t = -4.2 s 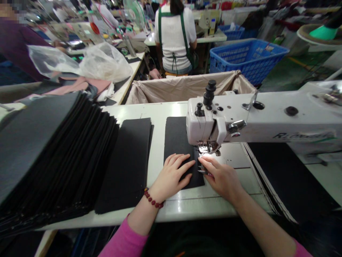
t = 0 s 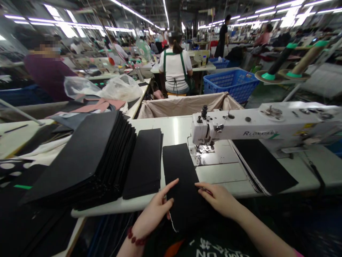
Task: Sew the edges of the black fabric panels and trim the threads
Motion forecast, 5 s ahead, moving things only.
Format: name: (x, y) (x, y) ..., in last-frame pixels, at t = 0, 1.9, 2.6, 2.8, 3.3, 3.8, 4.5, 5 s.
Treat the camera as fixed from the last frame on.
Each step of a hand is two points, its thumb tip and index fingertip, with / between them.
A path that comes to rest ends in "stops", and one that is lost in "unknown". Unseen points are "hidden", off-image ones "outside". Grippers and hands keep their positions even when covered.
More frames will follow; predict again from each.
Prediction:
black fabric panel with grey backing: (184, 189) (193, 227) (227, 227) (223, 232) (227, 235) (228, 232) (248, 199) (236, 203)
small thread snips: (208, 192) (228, 186) (252, 213) (235, 205) (246, 205) (255, 203) hidden hidden
right hand: (201, 191)/(197, 185) (222, 191)/(229, 198) (245, 213)/(244, 205) (237, 213)/(235, 208) (236, 208)/(233, 197) (242, 205)/(242, 210) unknown

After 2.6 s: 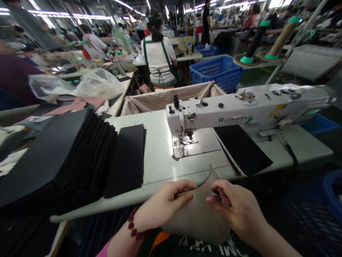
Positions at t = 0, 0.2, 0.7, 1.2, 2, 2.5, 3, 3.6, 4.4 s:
black fabric panel with grey backing: (195, 214) (192, 220) (195, 221) (195, 218) (219, 185) (208, 190) (198, 194) (191, 215) (195, 216)
small thread snips: (220, 198) (207, 192) (216, 191) (222, 189) hidden hidden (207, 186) stops
left hand: (193, 195)/(200, 190) (194, 196)/(198, 191) (195, 197)/(195, 195) (194, 197)/(197, 195) (198, 203)/(202, 200) unknown
right hand: (213, 199)/(214, 191) (207, 199)/(208, 195) (206, 195)/(205, 185) (209, 192)/(211, 196) unknown

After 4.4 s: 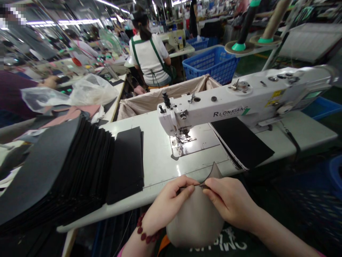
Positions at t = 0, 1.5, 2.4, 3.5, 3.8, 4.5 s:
left hand: (194, 187)/(200, 185) (194, 189)/(200, 186) (195, 194)/(202, 188) (200, 192)/(207, 186) (198, 193)/(207, 187) (198, 189)/(205, 182)

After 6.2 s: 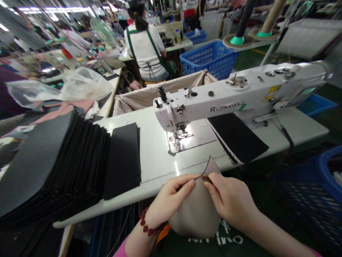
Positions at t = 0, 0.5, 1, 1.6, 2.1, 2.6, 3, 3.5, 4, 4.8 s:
left hand: (195, 182)/(201, 175) (192, 188)/(200, 183) (190, 186)/(195, 179) (190, 183)/(197, 177) (194, 185)/(201, 179) (192, 182)/(199, 179) (193, 183)/(199, 177) (194, 185)/(201, 179) stops

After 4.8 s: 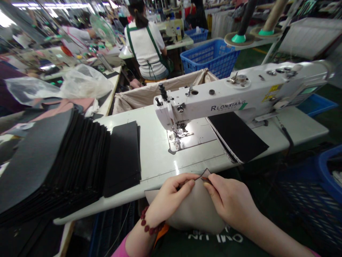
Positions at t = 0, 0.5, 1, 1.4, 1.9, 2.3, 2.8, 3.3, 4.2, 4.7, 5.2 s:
left hand: (194, 182)/(201, 178) (198, 182)/(204, 184) (193, 183)/(199, 176) (193, 182)/(200, 178) (193, 183)/(200, 177) (198, 189)/(209, 185) (191, 186)/(199, 179) (190, 187)/(198, 182) (191, 185)/(197, 183) (191, 185)/(196, 183) (196, 186)/(201, 187)

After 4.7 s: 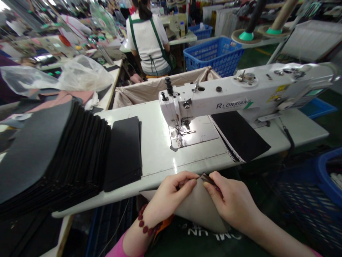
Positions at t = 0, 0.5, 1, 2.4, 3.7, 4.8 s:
black fabric panel with grey backing: (193, 205) (196, 206) (202, 206) (204, 204) stops
small thread snips: (209, 181) (211, 182) (217, 179) stops
left hand: (195, 181)/(200, 180) (201, 182)/(205, 184) (204, 183)/(209, 179) (209, 180)/(210, 185) (211, 180)/(211, 186) (212, 178)/(211, 183)
right hand: (209, 185)/(214, 191) (210, 187)/(214, 192) (218, 186)/(222, 192) (221, 186)/(223, 191) (219, 186)/(222, 192) (222, 186)/(223, 189)

